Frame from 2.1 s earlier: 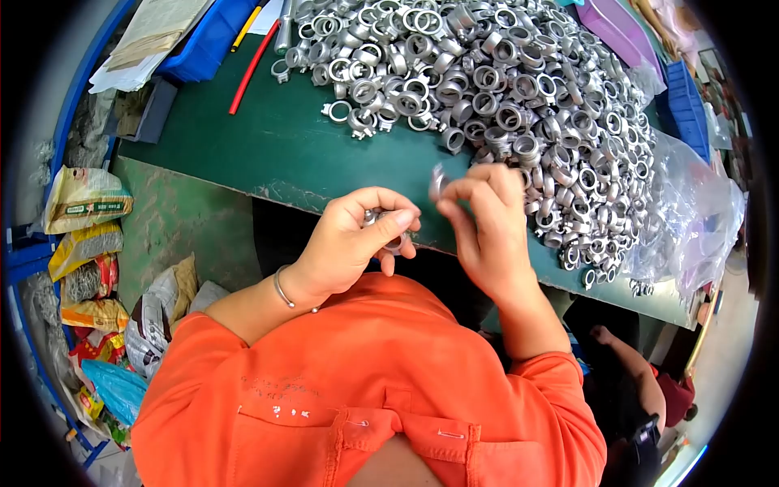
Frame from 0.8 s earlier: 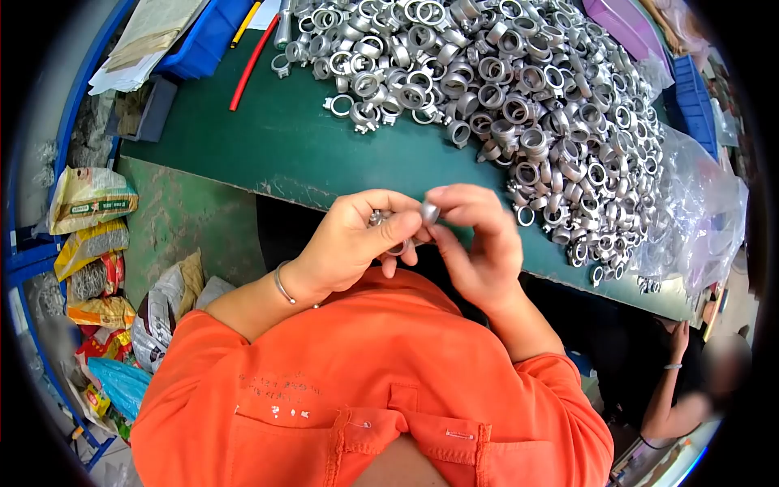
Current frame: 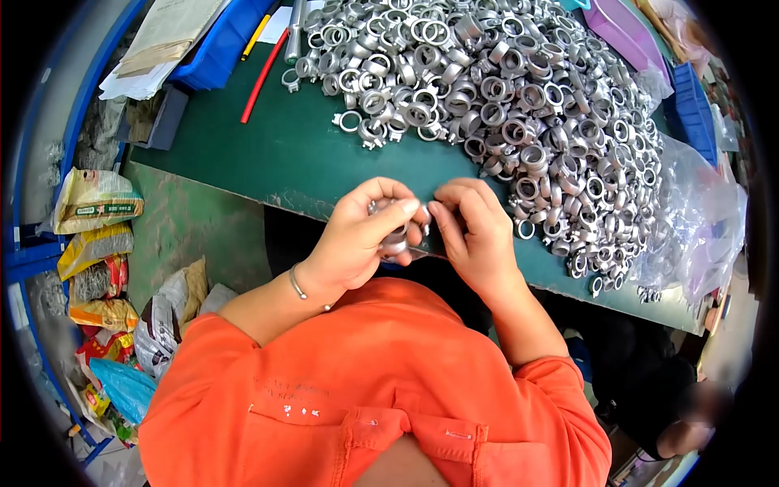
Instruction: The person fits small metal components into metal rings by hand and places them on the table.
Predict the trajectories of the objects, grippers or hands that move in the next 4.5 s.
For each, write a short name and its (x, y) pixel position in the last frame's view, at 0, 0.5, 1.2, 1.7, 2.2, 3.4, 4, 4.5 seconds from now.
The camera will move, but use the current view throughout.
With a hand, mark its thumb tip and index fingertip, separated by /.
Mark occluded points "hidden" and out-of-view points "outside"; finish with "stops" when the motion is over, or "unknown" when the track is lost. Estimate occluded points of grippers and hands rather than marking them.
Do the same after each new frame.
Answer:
silver metal ring: (392, 242) (387, 268) (379, 269) (385, 293) hidden hidden hidden hidden
silver metal ring: (382, 209) (380, 238) hidden hidden hidden hidden hidden hidden
silver metal ring: (426, 219) (437, 224) (422, 262) (425, 287) hidden hidden hidden hidden
silver metal ring: (526, 229) (526, 229) (526, 229) (526, 229) (526, 229) (508, 241) (441, 269) (452, 262)
left hand: (411, 205)/(414, 206) (418, 235)/(421, 246) (415, 278)/(413, 273) (410, 295)/(412, 288) (423, 220)/(421, 205) (416, 278)/(419, 269) (433, 287)/(432, 280) (437, 266)/(443, 259)
right hand: (438, 211)/(443, 201) (434, 233)/(441, 214) (432, 268)/(436, 268) (428, 301)/(425, 276) (435, 219)/(432, 207) (513, 256)/(520, 247) (462, 266)/(458, 256) (451, 280)/(465, 267)

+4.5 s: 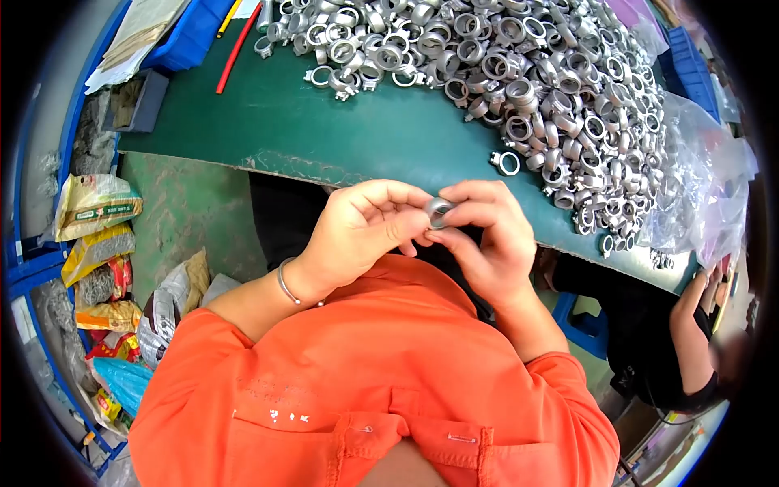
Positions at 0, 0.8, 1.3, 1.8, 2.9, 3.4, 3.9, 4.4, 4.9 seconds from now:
silver metal ring: (439, 212) (405, 208) (384, 215) (392, 227) hidden hidden hidden hidden hidden
silver metal ring: (508, 162) (454, 189) (430, 205) (401, 209) hidden hidden hidden hidden hidden
silver metal ring: hidden hidden hidden hidden (466, 191) (485, 189) (448, 234) stops
left hand: (419, 212)/(427, 205) (399, 200)/(405, 183) (425, 220)/(424, 213) (389, 179)/(420, 193) (396, 235)/(404, 232) (412, 238)/(418, 224) (433, 237)/(440, 235) (429, 255)/(435, 248) (425, 236)/(437, 223)
right hand: (438, 229)/(451, 210) (461, 203)/(464, 196) (443, 218)/(442, 205) (417, 216)/(407, 202) (446, 202)/(454, 141) (482, 205)/(497, 196) (443, 253)/(454, 243) (472, 232)/(452, 218) (449, 253)/(467, 230)

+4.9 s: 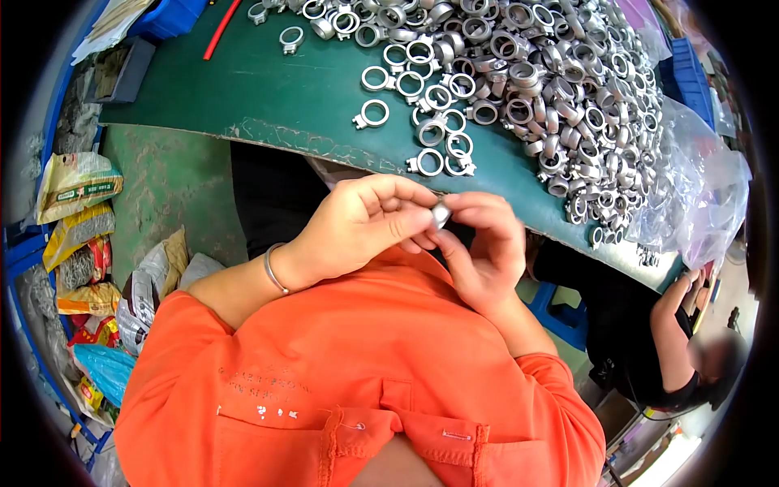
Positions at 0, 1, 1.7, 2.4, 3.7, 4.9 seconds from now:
silver metal ring: (439, 214) (383, 206) (377, 215) hidden hidden hidden
silver metal ring: (459, 145) (428, 200) (418, 213) (380, 205) hidden hidden
silver metal ring: (458, 164) (458, 164) (458, 164) (436, 206) hidden hidden
silver metal ring: (428, 162) (428, 162) (428, 162) (428, 162) (432, 165) (418, 178)
left hand: (419, 214)/(432, 201) (417, 222)/(417, 210) (413, 235)/(405, 225) (382, 197)/(401, 199) (378, 163)/(395, 167) (416, 165)/(426, 145)
right hand: (443, 232)/(465, 209) (437, 216)/(449, 200) (420, 230)/(437, 211) (434, 223)/(439, 212) (448, 181)/(442, 170) (450, 177)/(449, 160)

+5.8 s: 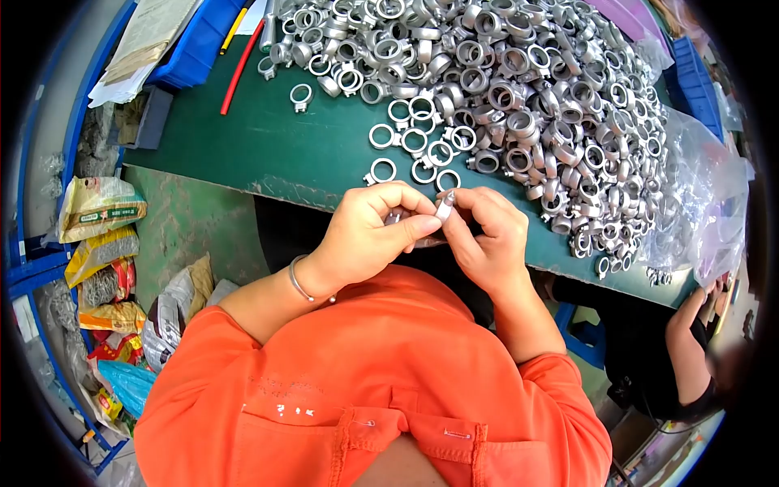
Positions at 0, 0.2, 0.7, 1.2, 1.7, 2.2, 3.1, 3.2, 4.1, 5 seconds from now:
silver metal ring: (394, 218) (395, 220) (384, 221) (383, 245) (388, 229) (385, 222) (374, 290) (382, 267) hidden hidden
silver metal ring: (446, 207) (444, 208) (441, 211) (388, 204) hidden hidden hidden hidden hidden hidden
silver metal ring: (448, 181) (448, 181) (448, 181) (448, 185) (432, 217) (439, 213) (399, 279) (396, 260) hidden hidden
silver metal ring: (439, 153) (439, 153) (439, 153) (439, 153) (439, 153) (439, 153) (439, 153) (443, 154) (434, 198) (428, 199)
left hand: (436, 222)/(433, 218) (436, 223)/(432, 216) (422, 217)/(427, 205) (405, 200)/(404, 207) (429, 240)/(424, 226) (418, 228)/(415, 213) (413, 258)/(423, 265) (409, 242)/(415, 249) (416, 193)/(424, 183) (413, 199)/(414, 188)
right hand: (444, 210)/(451, 200) (445, 211)/(452, 201) (440, 219)/(454, 202) (448, 196)/(461, 176) (445, 220)/(462, 178) (432, 234)/(461, 195) (463, 190)/(453, 164) (456, 185)/(451, 160) (434, 216)/(472, 174) (449, 197)/(441, 188)

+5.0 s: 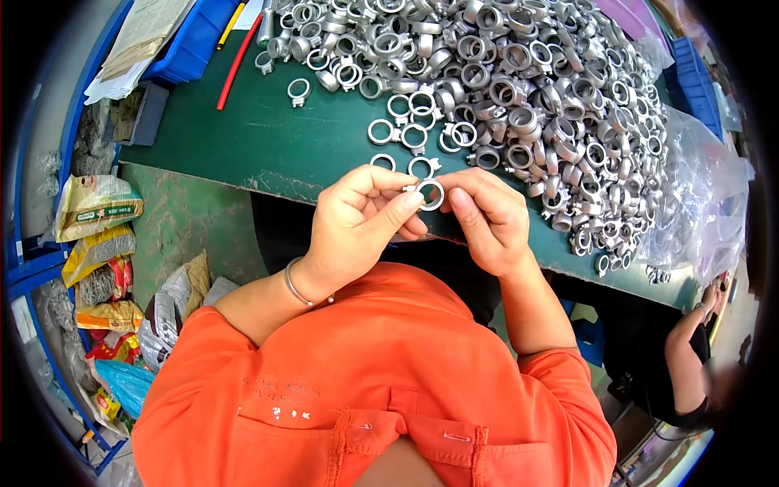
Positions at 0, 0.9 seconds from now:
silver metal ring: (428, 195) (473, 167)
left hand: (413, 195)/(414, 184) (395, 172)/(397, 160)
right hand: (450, 193)/(441, 184) (482, 153)/(474, 138)

